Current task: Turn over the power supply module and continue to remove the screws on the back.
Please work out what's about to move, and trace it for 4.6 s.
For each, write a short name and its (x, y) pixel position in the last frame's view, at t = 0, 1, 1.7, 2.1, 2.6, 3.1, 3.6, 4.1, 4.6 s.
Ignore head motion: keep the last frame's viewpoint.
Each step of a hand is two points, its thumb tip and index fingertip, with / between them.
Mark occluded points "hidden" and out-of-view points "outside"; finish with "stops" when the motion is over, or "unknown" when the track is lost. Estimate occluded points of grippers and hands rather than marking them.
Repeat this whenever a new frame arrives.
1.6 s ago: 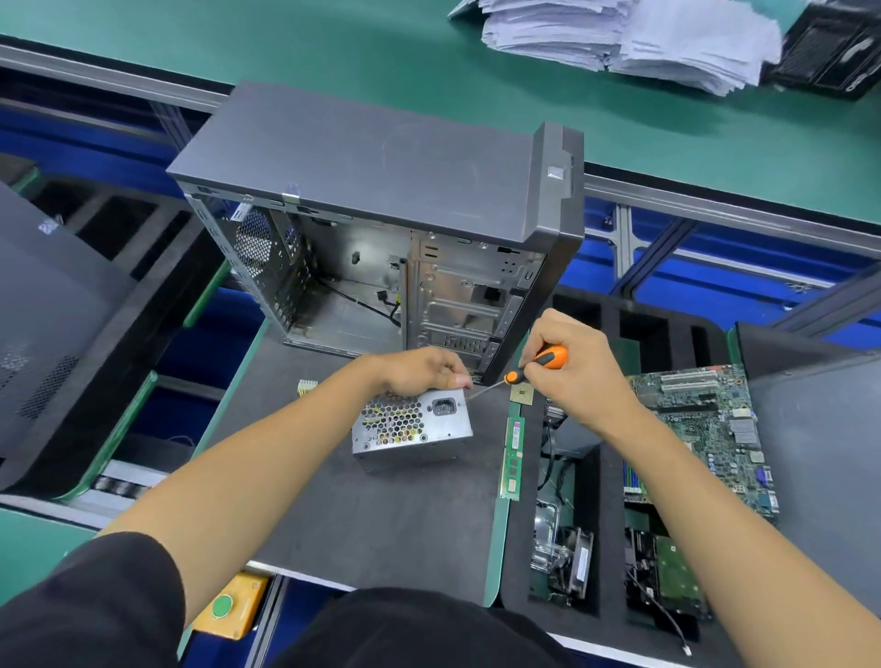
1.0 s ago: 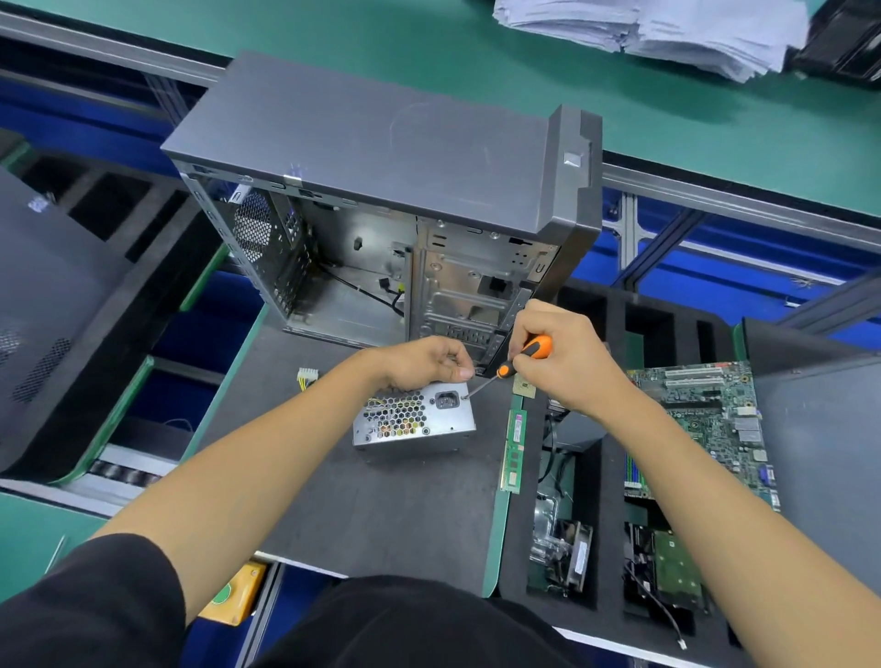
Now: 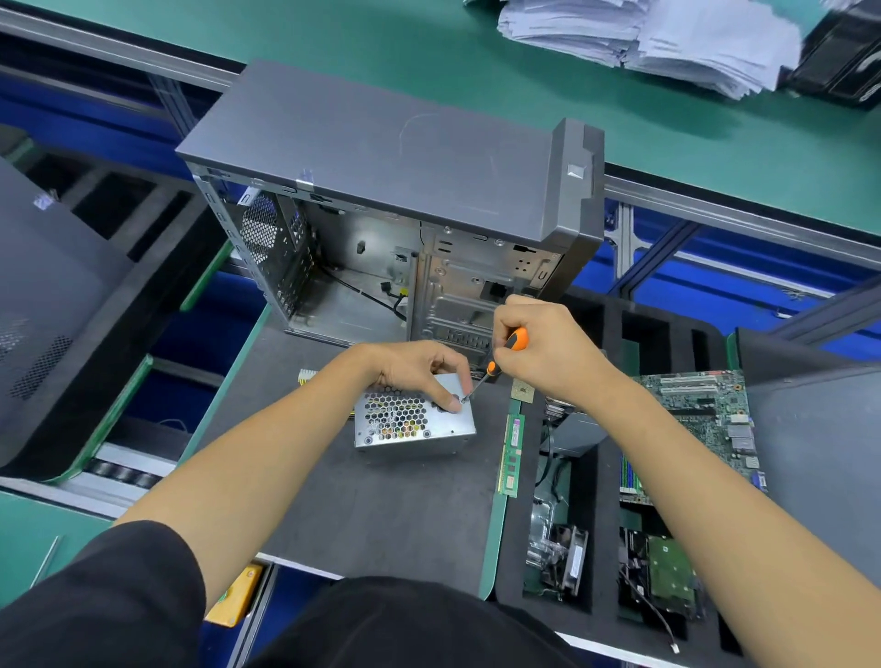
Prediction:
orange and black screwdriver: (497, 362) (477, 358) (475, 364) (477, 369) (477, 369) (485, 363) (494, 356) stops
left hand: (459, 409)/(468, 395) (470, 407)/(466, 401) (459, 396)/(460, 389) (460, 390)/(460, 386) (463, 392)/(468, 389) (467, 395)/(467, 397) stops
right hand: (506, 353)/(507, 356) (473, 364)/(460, 347) (477, 355)/(478, 344) (461, 349)/(464, 338) (483, 359)/(483, 349) (499, 350)/(498, 341) (510, 343)/(511, 333) (509, 338)/(514, 330) (509, 336)/(512, 329)

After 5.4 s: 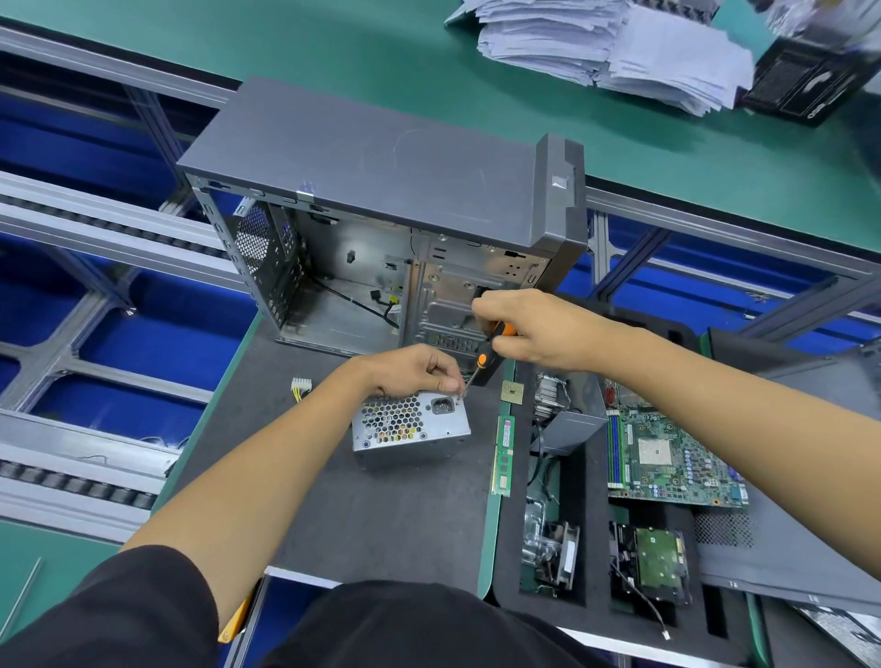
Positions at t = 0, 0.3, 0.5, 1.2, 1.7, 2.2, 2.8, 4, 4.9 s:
orange and black screwdriver: (486, 354) (485, 356) (486, 358) (486, 360) (486, 360) (484, 362) (476, 369) stops
right hand: (499, 341)/(497, 334) (497, 343)/(497, 337) (498, 345)/(497, 337) (497, 346)/(498, 339) (498, 349)/(498, 340) (495, 352)/(494, 344) (492, 359)/(478, 355) (485, 361)/(470, 359) (490, 356)/(462, 354)

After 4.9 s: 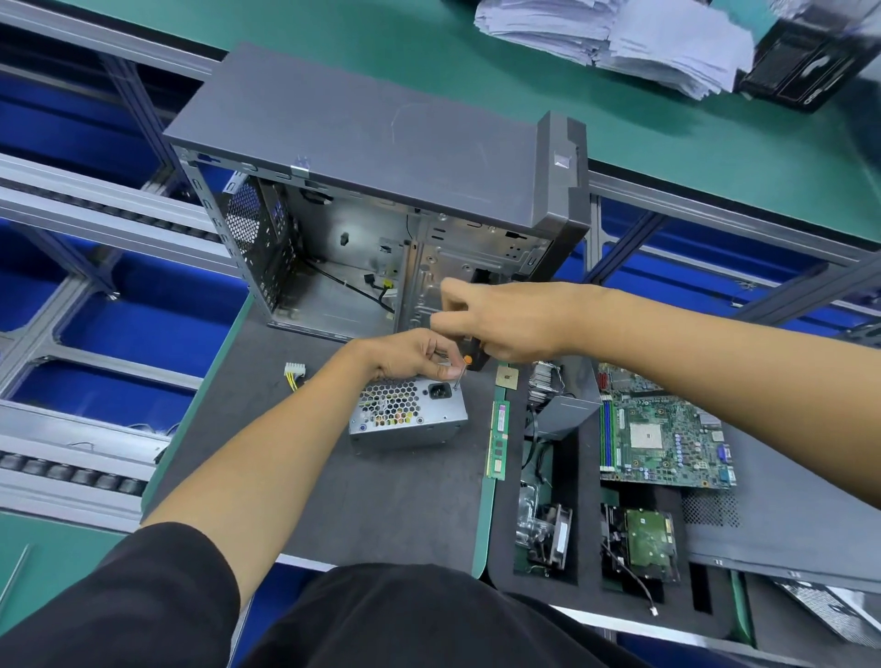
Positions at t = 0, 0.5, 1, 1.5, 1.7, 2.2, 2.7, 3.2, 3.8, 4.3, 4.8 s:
orange and black screwdriver: (469, 357) (468, 352) (467, 352) (469, 354) (467, 356) (472, 356) (492, 355) (527, 365) (527, 393) (552, 410) (613, 457)
left hand: (458, 377)/(464, 376) (452, 378)/(456, 373) (452, 378)/(453, 374) (452, 379)/(454, 373) (450, 378)/(457, 370) (457, 397)/(464, 388) (453, 399)/(466, 387) (463, 381)/(466, 366) (460, 392)/(462, 396) (504, 400)/(504, 393) (523, 471)/(524, 479)
right hand: (489, 340)/(461, 337) (465, 342)/(460, 329) (454, 341)/(455, 326) (477, 348)/(451, 336) (456, 348)/(460, 334) (482, 346)/(466, 347) (515, 345)/(498, 342) (554, 359)/(541, 351) (550, 402)/(549, 392) (566, 412)/(572, 403) (614, 443)/(626, 444)

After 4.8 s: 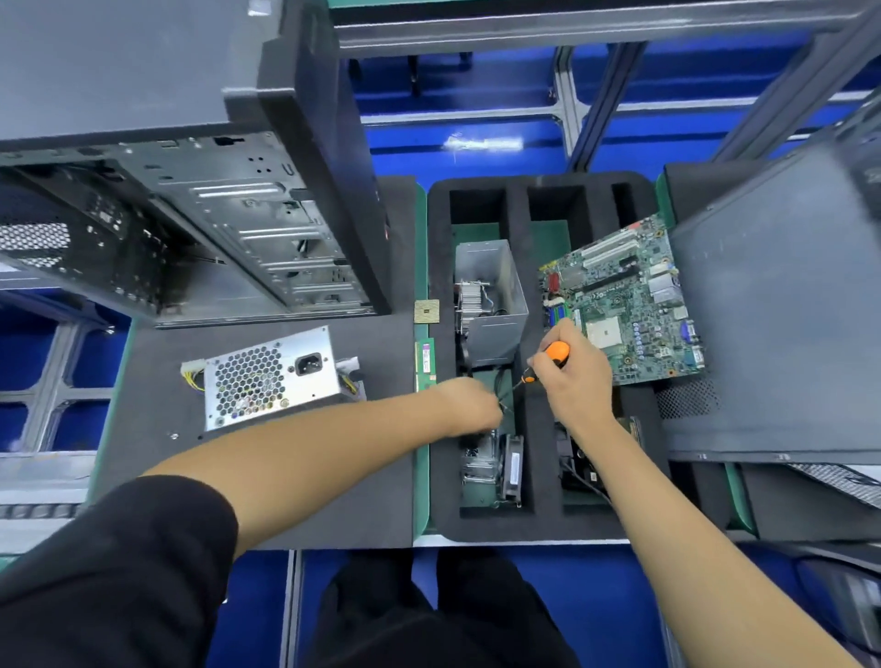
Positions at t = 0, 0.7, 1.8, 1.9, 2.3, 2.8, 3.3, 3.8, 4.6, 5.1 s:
orange and black screwdriver: (534, 373) (541, 383) (415, 291) (363, 286) (279, 284) (238, 291) (241, 289) (287, 307) (284, 313) (284, 315)
left hand: (460, 408)/(466, 416) (474, 434)/(481, 429) (378, 371)/(355, 360) (351, 374)/(325, 361) (293, 361)/(275, 345) (278, 360)/(266, 344) (292, 343)/(277, 323) (312, 355)/(317, 324) (322, 363)/(309, 331) (324, 360)/(319, 339)
right hand: (535, 357)/(546, 355) (539, 374)/(551, 372) (415, 227)/(438, 235) (357, 230)/(380, 234) (262, 227)/(281, 230) (220, 248)/(239, 244) (218, 257)/(238, 249) (268, 291)/(287, 280) (267, 308)/(280, 295) (263, 307)/(279, 295)

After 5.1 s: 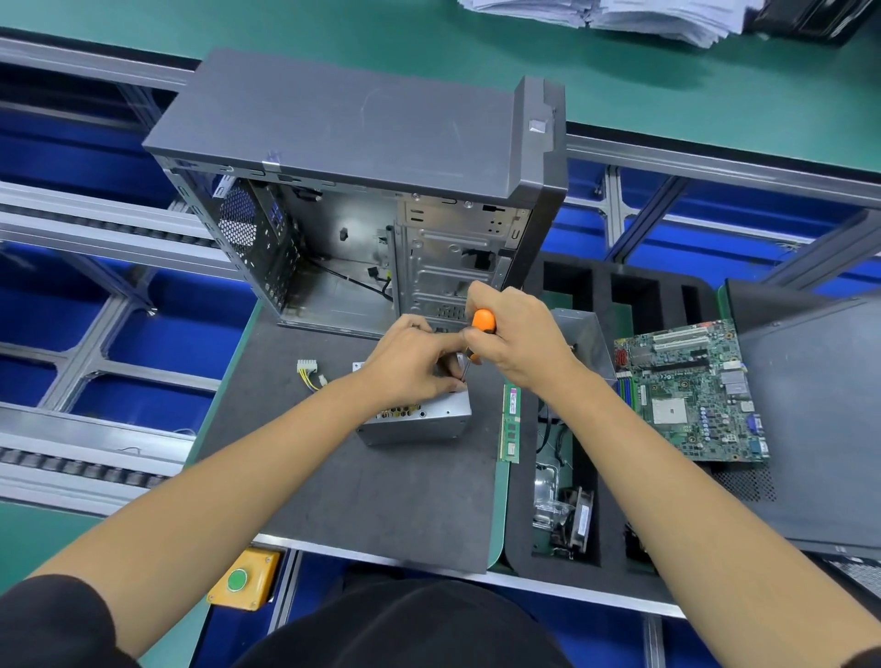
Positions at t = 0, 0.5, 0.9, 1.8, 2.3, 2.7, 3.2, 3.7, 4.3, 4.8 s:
orange and black screwdriver: (478, 342) (473, 339) (472, 341) (468, 338) (469, 338) (471, 341) (464, 343) (466, 347) (457, 349) (459, 343)
left hand: (464, 384)/(483, 366) (458, 383)/(477, 369) (451, 377)/(464, 366) (467, 362)/(451, 377) (467, 362)/(457, 368) (462, 360)/(454, 360) (464, 362)/(459, 360) stops
right hand: (464, 331)/(477, 325) (458, 333)/(471, 323) (455, 331)/(472, 323) (458, 334)/(448, 315) (469, 335)/(459, 328) (478, 340)/(470, 333) (468, 339)/(454, 333) (457, 338)/(454, 325) (476, 329)/(449, 334) (460, 332)/(457, 324)

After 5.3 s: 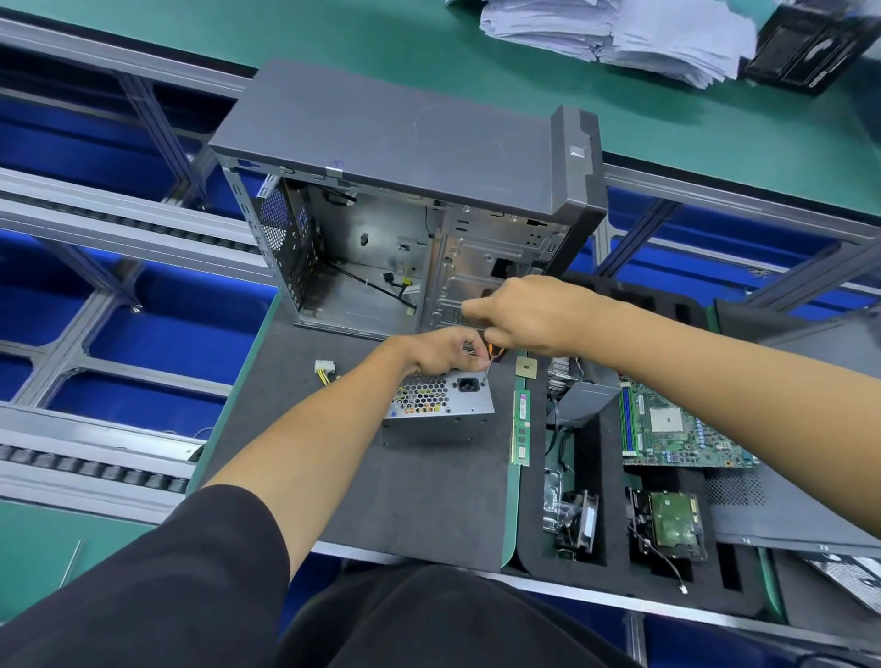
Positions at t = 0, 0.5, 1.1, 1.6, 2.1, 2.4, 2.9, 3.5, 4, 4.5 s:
left hand: (489, 364)/(486, 355) (487, 366)/(481, 367) (489, 364)/(483, 366) (490, 367)/(484, 359) (450, 390)/(454, 382) (459, 386)/(452, 378) (458, 383)/(450, 376) (416, 358)/(407, 346) (465, 366)/(465, 367) (457, 379)/(467, 360)
right hand: (481, 333)/(489, 321) (497, 336)/(494, 327) (510, 342)/(485, 341) (501, 325)/(510, 329) (506, 328)/(516, 332) (509, 330)/(520, 331) (507, 323)/(518, 323) (490, 331)/(501, 326) (488, 331)/(498, 330) (487, 330)/(494, 332)

